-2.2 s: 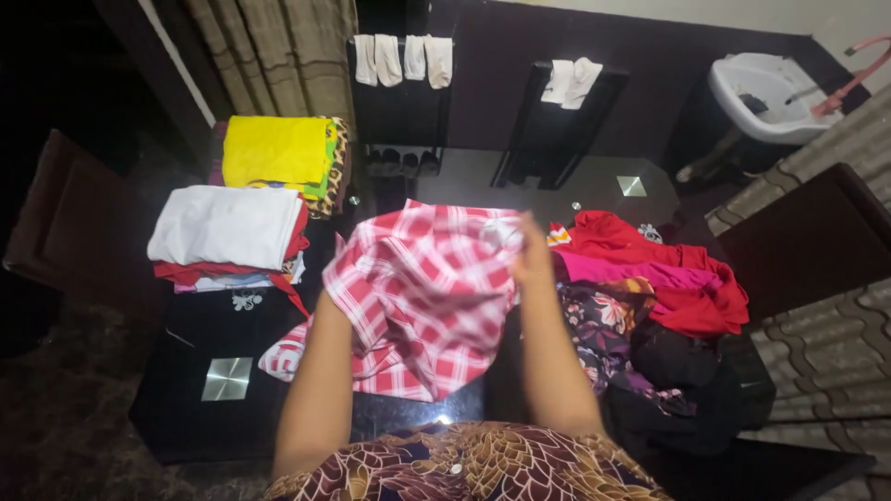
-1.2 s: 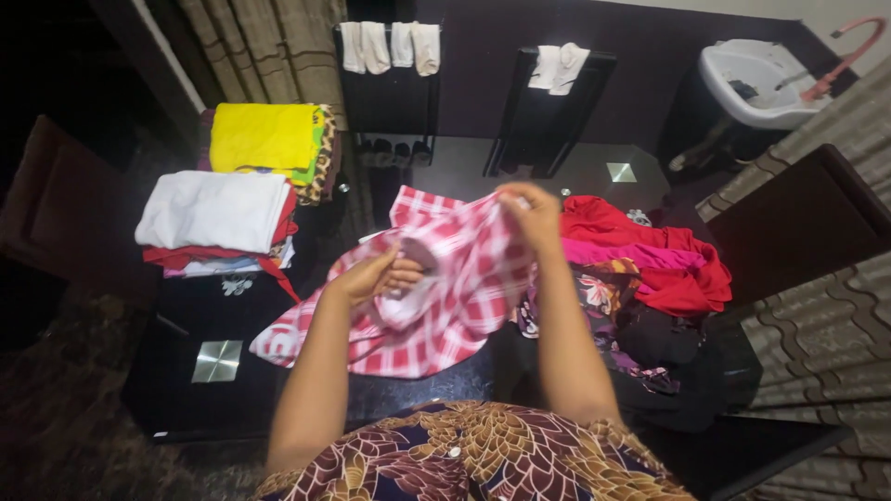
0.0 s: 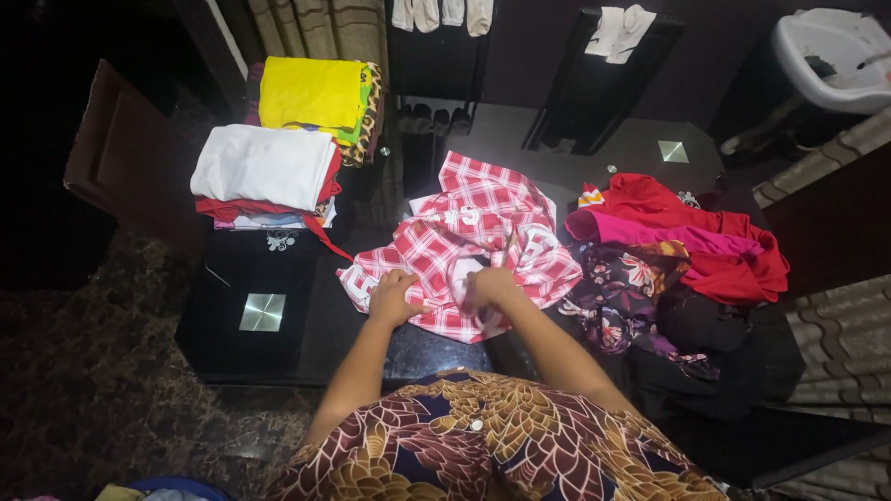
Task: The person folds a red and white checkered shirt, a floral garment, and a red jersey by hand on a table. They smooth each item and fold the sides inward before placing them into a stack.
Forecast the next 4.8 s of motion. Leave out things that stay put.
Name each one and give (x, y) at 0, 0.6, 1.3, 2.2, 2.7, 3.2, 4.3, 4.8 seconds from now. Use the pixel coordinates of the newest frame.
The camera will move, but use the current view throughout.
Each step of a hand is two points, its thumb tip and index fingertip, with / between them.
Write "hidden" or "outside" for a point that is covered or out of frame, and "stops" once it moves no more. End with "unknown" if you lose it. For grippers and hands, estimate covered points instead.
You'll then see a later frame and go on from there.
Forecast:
red and white checkered shirt: (466, 250) (467, 256) (471, 242) (477, 147) (492, 126) (499, 135) (487, 169) (484, 182)
left hand: (427, 312)/(415, 279) (404, 218)/(398, 212) (364, 192)/(362, 188) (435, 217)/(421, 203) (405, 126)/(403, 122) (413, 160)/(398, 126) (419, 242)/(427, 245) (408, 286)/(413, 290)
right hand: (464, 300)/(474, 284) (532, 235)/(528, 236) (588, 246)/(585, 234) (521, 219)/(530, 216) (584, 166)/(589, 155) (583, 188)/(618, 157) (555, 263)/(552, 265) (539, 271)/(533, 268)

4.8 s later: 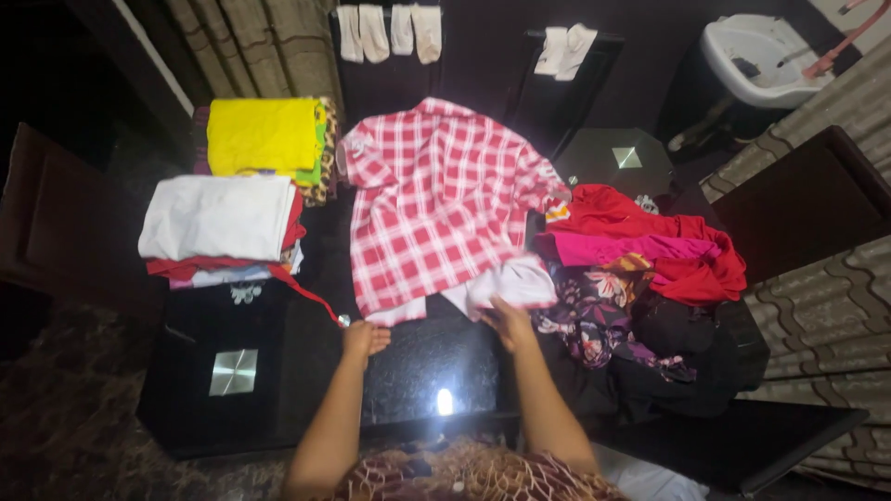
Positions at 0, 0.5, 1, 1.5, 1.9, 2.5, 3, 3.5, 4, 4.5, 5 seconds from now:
red and white checkered shirt: (441, 206) (451, 208) (441, 220) (438, 227) (439, 229) (446, 232) (437, 236) (440, 233) (440, 237) (439, 230) (435, 230)
left hand: (375, 321)/(381, 324) (364, 302)/(363, 296) (345, 317)/(340, 305) (314, 335)/(311, 323) (331, 334)/(330, 329) (356, 341)/(344, 338) (346, 341)/(337, 341) (350, 343)/(341, 340) (360, 345)/(338, 339) (361, 338)/(343, 335) (347, 337)/(339, 327)
right hand: (506, 291)/(500, 288) (523, 327)/(535, 310) (533, 322)/(533, 322) (543, 334)/(537, 318) (537, 320)/(533, 310) (539, 317)/(539, 313) (531, 324)/(529, 319) (538, 309)/(537, 306) (533, 314)/(533, 315) (532, 316)/(529, 312) (525, 326)/(520, 318)

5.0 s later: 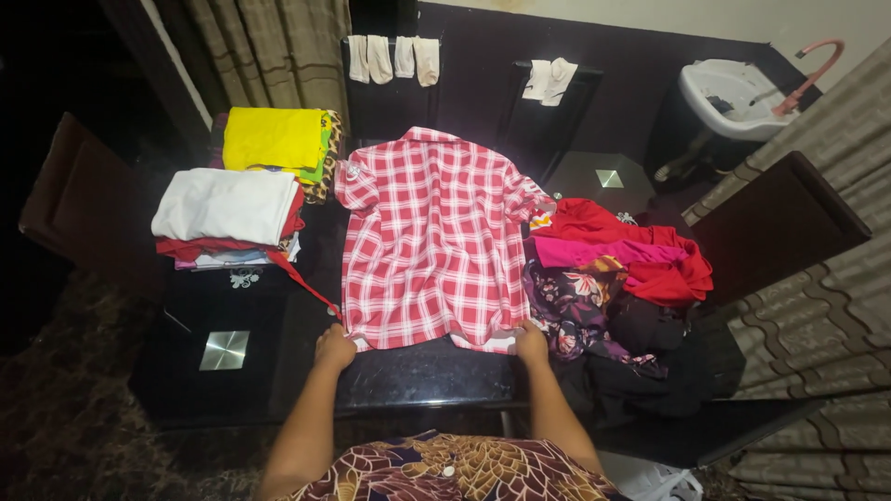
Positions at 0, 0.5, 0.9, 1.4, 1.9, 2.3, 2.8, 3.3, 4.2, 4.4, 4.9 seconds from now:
red and white checkered shirt: (434, 239) (434, 249) (438, 247) (438, 255) (439, 250) (440, 245) (444, 247) (444, 248) (445, 253) stops
left hand: (349, 339)/(342, 331) (355, 345)/(349, 345) (355, 341)/(352, 342) (355, 347)/(353, 349) (365, 318)/(356, 349) (381, 333)/(361, 338) (374, 345)/(366, 354) (352, 349)/(350, 348) (350, 347)/(347, 352) (354, 340)/(350, 352) (341, 346)/(328, 354)
right hand: (520, 332)/(515, 325) (523, 334)/(519, 328) (523, 331)/(528, 330) (531, 340)/(533, 336) (533, 332)/(533, 328) (533, 329)/(533, 326) (531, 329)/(532, 324) (543, 325)/(538, 320) (546, 329)/(545, 325) (538, 328)/(535, 327) (544, 335)/(538, 329)

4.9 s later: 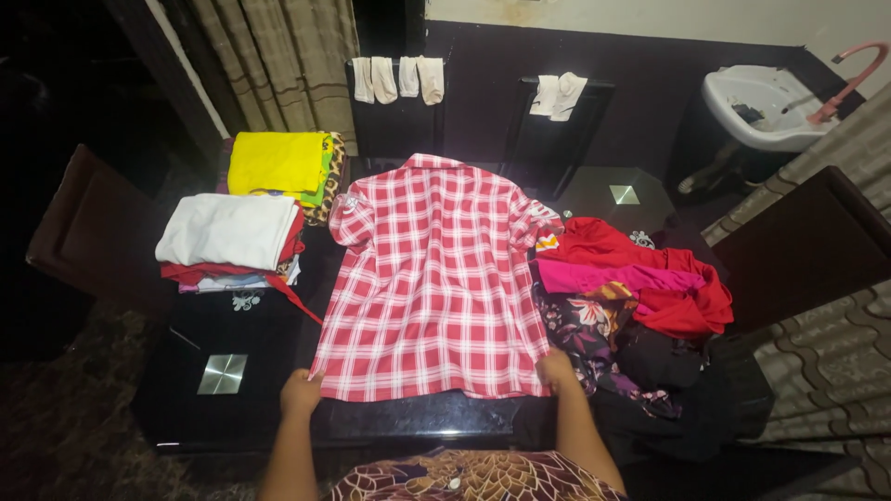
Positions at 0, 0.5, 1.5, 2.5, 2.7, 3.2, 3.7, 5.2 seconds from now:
left hand: (325, 369)/(312, 377) (330, 369)/(316, 367) (330, 368)/(317, 364) (353, 359)/(324, 340) (363, 365)/(331, 346) (354, 366)/(327, 346) (318, 368)/(308, 357) (316, 358)/(310, 354)
right hand: (538, 363)/(532, 355) (524, 366)/(526, 354) (521, 372)/(522, 369) (516, 346)/(523, 358) (519, 334)/(523, 347) (525, 352)/(520, 351) (528, 368)/(526, 364) (519, 346)/(523, 344)

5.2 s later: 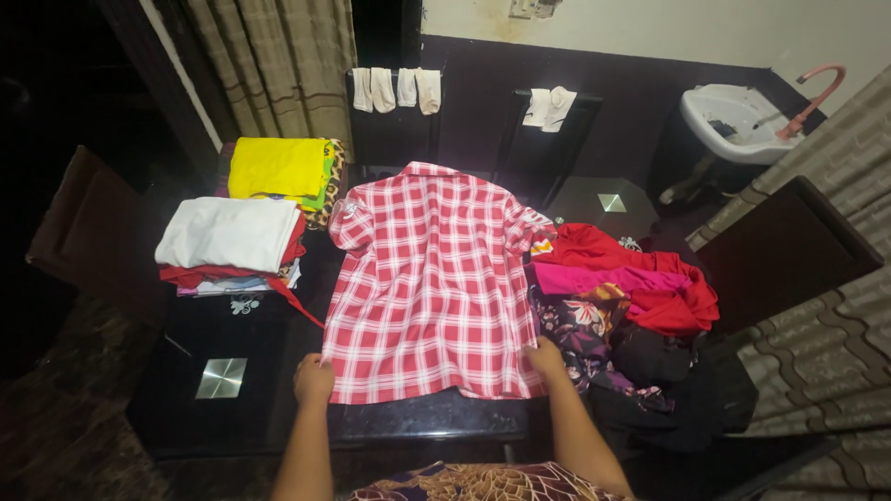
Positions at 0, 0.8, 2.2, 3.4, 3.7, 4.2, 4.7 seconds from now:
red and white checkered shirt: (434, 283) (435, 279) (432, 283) (456, 266) stops
dark purple floral garment: (578, 338) (578, 338) (578, 338) (575, 317) (641, 290) (669, 319) (661, 313)
red jersey: (633, 267) (633, 267) (633, 267) (644, 276) (687, 273) (700, 277) (675, 254)
bright pink garment: (610, 280) (610, 280) (610, 280) (613, 267) (712, 244) (764, 302) (762, 304)
orange patterned garment: (606, 292) (606, 292) (606, 292) (630, 291) (646, 284) (673, 272) (686, 286)
left hand: (326, 361)/(320, 357) (318, 354)/(314, 359) (455, 354)/(438, 339) (585, 332)/(562, 294) (654, 320)/(646, 274) (670, 336)/(697, 310) (596, 330)/(602, 293)
right hand: (525, 345)/(528, 343) (531, 329)/(536, 340) (449, 358)/(445, 349) (581, 281)/(596, 251) (644, 272)/(658, 264) (710, 321)/(721, 325) (724, 307)/(779, 340)

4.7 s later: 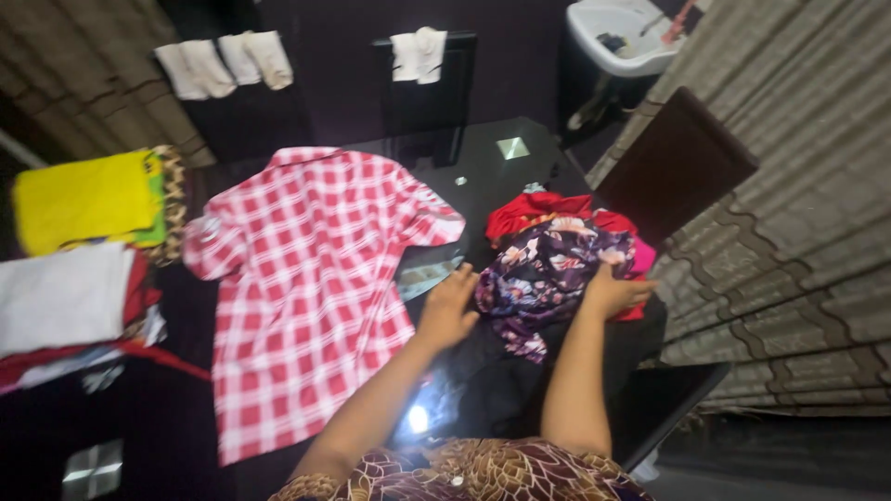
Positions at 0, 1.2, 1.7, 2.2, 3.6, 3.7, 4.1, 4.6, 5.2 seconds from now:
red and white checkered shirt: (315, 288) (315, 288) (315, 288) (315, 288) (315, 288) (315, 288) (315, 288) (314, 259) (309, 253)
dark purple floral garment: (550, 276) (482, 277) (471, 285) (511, 278) (577, 264) (567, 256) stops
left hand: (475, 317)/(474, 276) (346, 371)/(338, 357) (427, 330)/(416, 306) (511, 262)/(511, 252) (400, 318)/(388, 302) (390, 322)/(379, 306) (373, 296)/(362, 286) (410, 255)/(403, 248) (408, 218)/(417, 224)
right hand: (606, 259)/(660, 283) (394, 311)/(411, 296) (456, 308)/(474, 285) (506, 236)/(494, 229) (497, 270)/(515, 257) (480, 271)/(492, 258) (434, 254)/(440, 244) (419, 210)/(429, 200) (426, 236)/(428, 235)

